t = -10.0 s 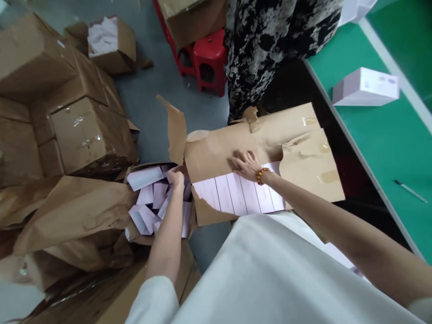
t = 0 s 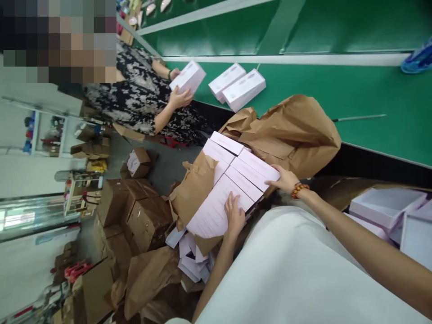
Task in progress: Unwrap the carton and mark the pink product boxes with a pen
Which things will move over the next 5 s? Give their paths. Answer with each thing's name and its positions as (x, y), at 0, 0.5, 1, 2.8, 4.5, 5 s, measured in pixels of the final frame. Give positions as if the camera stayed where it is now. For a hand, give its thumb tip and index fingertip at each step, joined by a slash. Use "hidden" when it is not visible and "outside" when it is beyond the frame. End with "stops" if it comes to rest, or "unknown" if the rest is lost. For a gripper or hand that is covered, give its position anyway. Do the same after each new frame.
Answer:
slim pen with black end: (359, 118) (359, 118) (359, 118) (359, 118) hidden (284, 175)
pink product box: hidden hidden hidden (226, 195) (228, 202) (216, 213)
pink product box: (263, 171) (263, 165) (269, 161) (198, 230) stops
left hand: (239, 210)/(239, 197) (264, 196)/(265, 179) (262, 198)/(263, 180) (236, 216)/(230, 200) (249, 222)/(214, 214) (231, 239)/(208, 223)
right hand: (264, 183)/(268, 169) (267, 179)/(270, 168) (279, 167)/(288, 161) (263, 166)/(264, 165) unknown

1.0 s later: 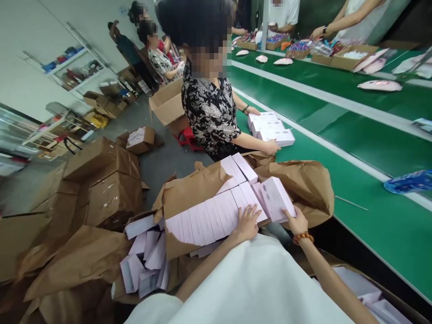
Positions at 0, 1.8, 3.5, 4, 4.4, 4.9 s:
slim pen with black end: (351, 203) (351, 203) hidden (290, 213) (234, 222) (239, 271)
pink product box: hidden (226, 208) (232, 213) (222, 216) (184, 240) (170, 260)
pink product box: (277, 198) (183, 227) stops
left hand: (257, 227)/(262, 212) (227, 232)/(228, 215) (247, 238)/(212, 218) (233, 243)/(204, 223) (180, 248)/(180, 233) (158, 271)/(166, 248)
right hand: (280, 208)/(287, 207) (265, 201)/(265, 201) unknown

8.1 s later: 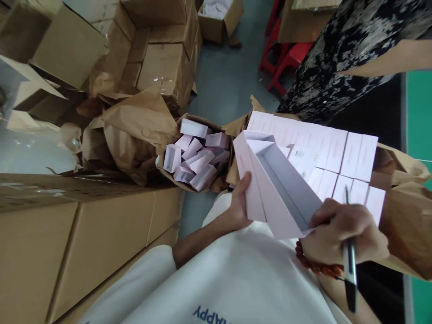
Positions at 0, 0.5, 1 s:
slim pen with black end: hidden (258, 213) (296, 177)
pink product box: (277, 184) (234, 164) hidden
left hand: (248, 170)/(267, 179) (224, 169)/(218, 162) (204, 158)/(202, 158)

